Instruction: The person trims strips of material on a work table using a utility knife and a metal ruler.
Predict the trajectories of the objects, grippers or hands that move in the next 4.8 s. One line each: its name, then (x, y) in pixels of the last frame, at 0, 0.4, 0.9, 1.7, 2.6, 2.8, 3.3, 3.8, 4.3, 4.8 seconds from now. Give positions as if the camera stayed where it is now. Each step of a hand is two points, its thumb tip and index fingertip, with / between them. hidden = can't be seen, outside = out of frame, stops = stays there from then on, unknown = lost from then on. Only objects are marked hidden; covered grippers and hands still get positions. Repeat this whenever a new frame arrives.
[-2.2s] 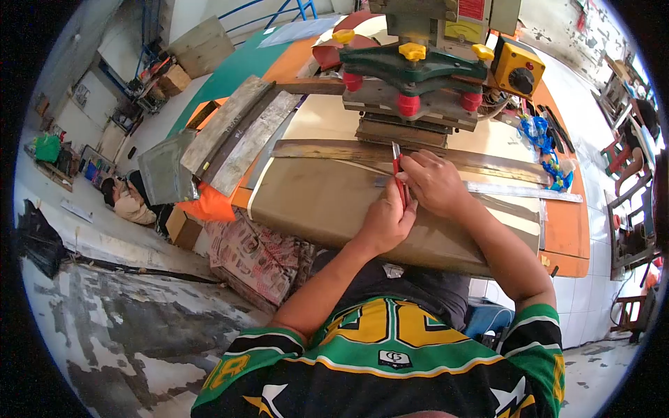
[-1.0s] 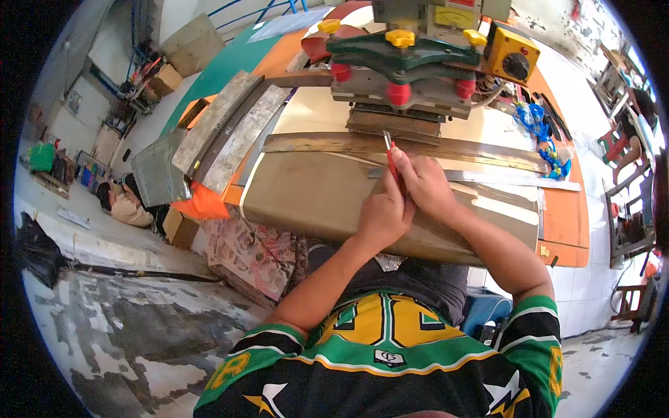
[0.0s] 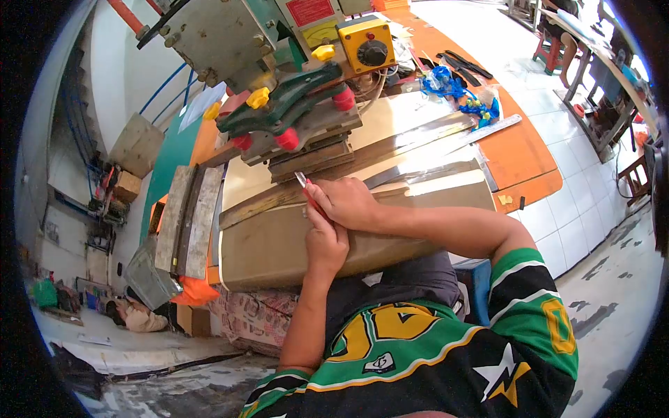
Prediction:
left hand: (337, 216)/(309, 191) (328, 212)/(311, 192) (338, 219)/(308, 194) (329, 213)/(316, 200) (331, 215)/(308, 197) (331, 215)/(311, 196) (335, 217)/(310, 199) (331, 215)/(314, 199) (336, 221)/(314, 205) (332, 216)/(314, 198)
right hand: (308, 194)/(320, 196) (307, 190)/(318, 181) (309, 190)/(322, 197) (312, 198)/(316, 182) (308, 191)/(324, 198) (308, 201)/(314, 187) (305, 201)/(316, 196) (309, 197)/(314, 185) (308, 188)/(319, 200) (308, 205)/(314, 188)

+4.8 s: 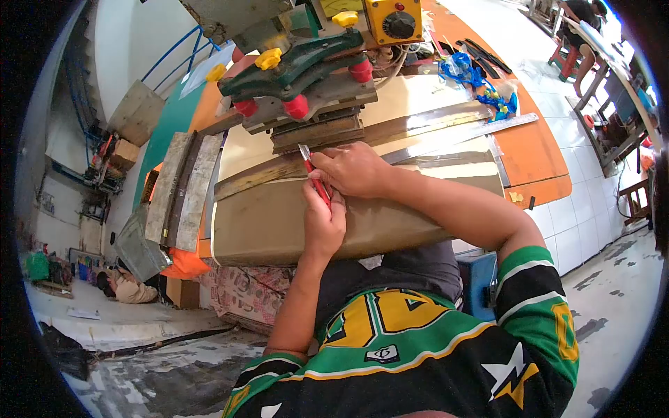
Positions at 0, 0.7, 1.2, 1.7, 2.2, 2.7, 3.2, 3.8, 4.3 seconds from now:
right hand: (312, 179)/(320, 163) (318, 165)/(327, 166) (319, 181)/(319, 160) (309, 168)/(325, 176) (317, 177)/(327, 162) (311, 170)/(324, 174) (316, 177)/(327, 167) (313, 172)/(325, 167) (313, 176)/(324, 172)

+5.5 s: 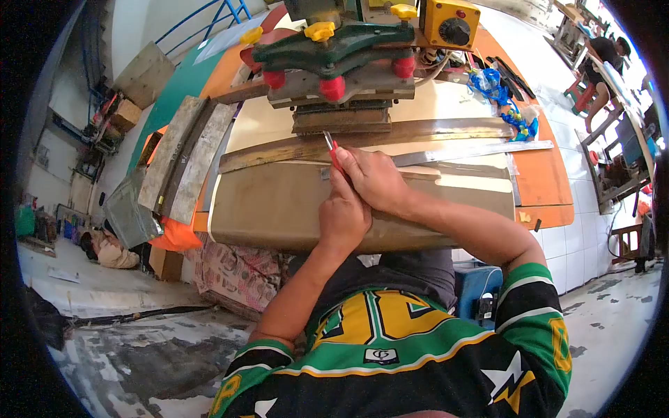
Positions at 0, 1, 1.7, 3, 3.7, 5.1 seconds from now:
red utility knife: (337, 160) (338, 160) (340, 162) (333, 166) (360, 120) (327, 156)
left hand: (361, 194)/(332, 160) (364, 192)/(333, 161) (360, 188)/(337, 161) (354, 184)/(335, 166) (314, 161)/(329, 167) (323, 151)/(325, 163)
right hand: (337, 158)/(349, 166) (337, 157)/(349, 160) (339, 162)/(352, 161) (336, 156)/(350, 166) (351, 138)/(349, 129) (336, 191)/(333, 159)

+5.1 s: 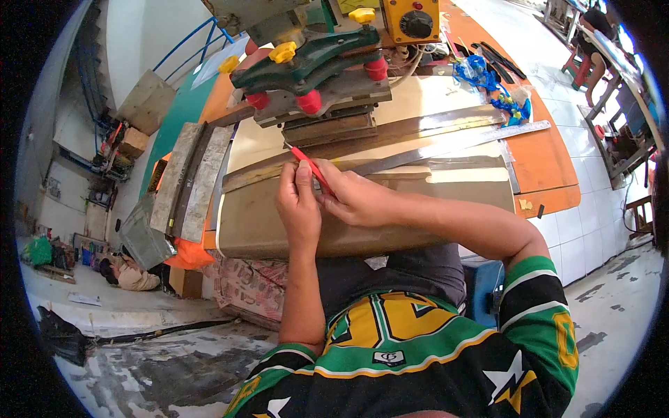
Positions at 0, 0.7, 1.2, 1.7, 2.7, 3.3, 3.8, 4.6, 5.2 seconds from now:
red utility knife: (310, 168) (312, 170) (306, 176) (300, 194) (301, 207) (296, 179) (304, 182) (313, 181) (315, 184)
left hand: (304, 164)/(310, 175) (309, 166)/(311, 175) (291, 177)/(308, 168) (288, 192)/(304, 200) (276, 206)/(294, 213) (281, 175)/(277, 177) (293, 181)/(288, 179) (290, 172)/(303, 182) (288, 180)/(306, 187)
right hand: (323, 200)/(316, 170) (324, 215)/(314, 166) (328, 205)/(312, 161) (326, 207)/(294, 172) (312, 186)/(330, 213) (313, 191)/(330, 214) (318, 213)/(337, 226) (322, 230)/(335, 222) (337, 200)/(339, 179)

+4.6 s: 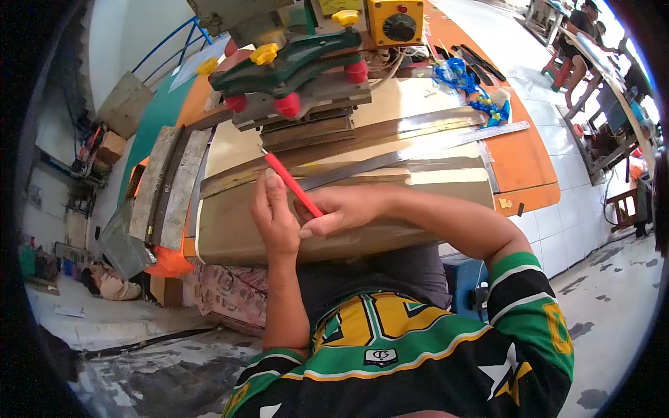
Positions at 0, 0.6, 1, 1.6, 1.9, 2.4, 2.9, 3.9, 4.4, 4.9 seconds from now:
red utility knife: (293, 185) (294, 188) (287, 180) (293, 182) (285, 183) (288, 176) (293, 180) (300, 143) (297, 154) (296, 164)
left hand: (269, 176)/(283, 186) (267, 184)/(286, 191) (265, 179)/(282, 192) (280, 170)/(285, 183) (259, 179)/(273, 171) (270, 171)/(266, 165) (287, 176)/(285, 183) (299, 153)/(290, 164) (297, 150)/(284, 161) (291, 163)/(291, 173)
right hand: (303, 235)/(316, 226) (316, 204)/(318, 183) (312, 199)/(306, 178) (308, 226)/(310, 218) (310, 208)/(312, 184) (304, 215)/(297, 201) (303, 219)/(295, 190) (300, 173)/(293, 166) (301, 193)/(292, 172) (308, 204)/(309, 182)

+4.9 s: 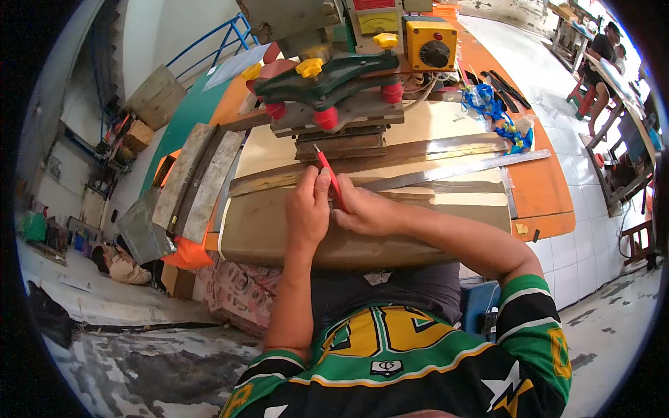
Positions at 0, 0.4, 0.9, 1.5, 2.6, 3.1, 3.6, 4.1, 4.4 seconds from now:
red utility knife: (329, 175) (322, 173) (322, 179) (325, 175) (321, 177) (326, 174) (319, 176) (306, 170) (337, 180)
left hand: (326, 172)/(323, 182) (310, 173)/(326, 181) (317, 175)/(322, 185) (317, 175)/(316, 177) (310, 175)/(323, 181) (321, 172)/(316, 173) (321, 173)/(330, 165) (311, 174)/(325, 172) (337, 184)/(349, 181)
right hand: (336, 213)/(340, 192) (343, 209)/(343, 185) (334, 214)/(338, 196) (334, 206)/(338, 185) (337, 208)/(336, 185) (326, 206)/(323, 181) (325, 199)/(319, 206) (341, 161)/(343, 163) (346, 160)/(339, 160)

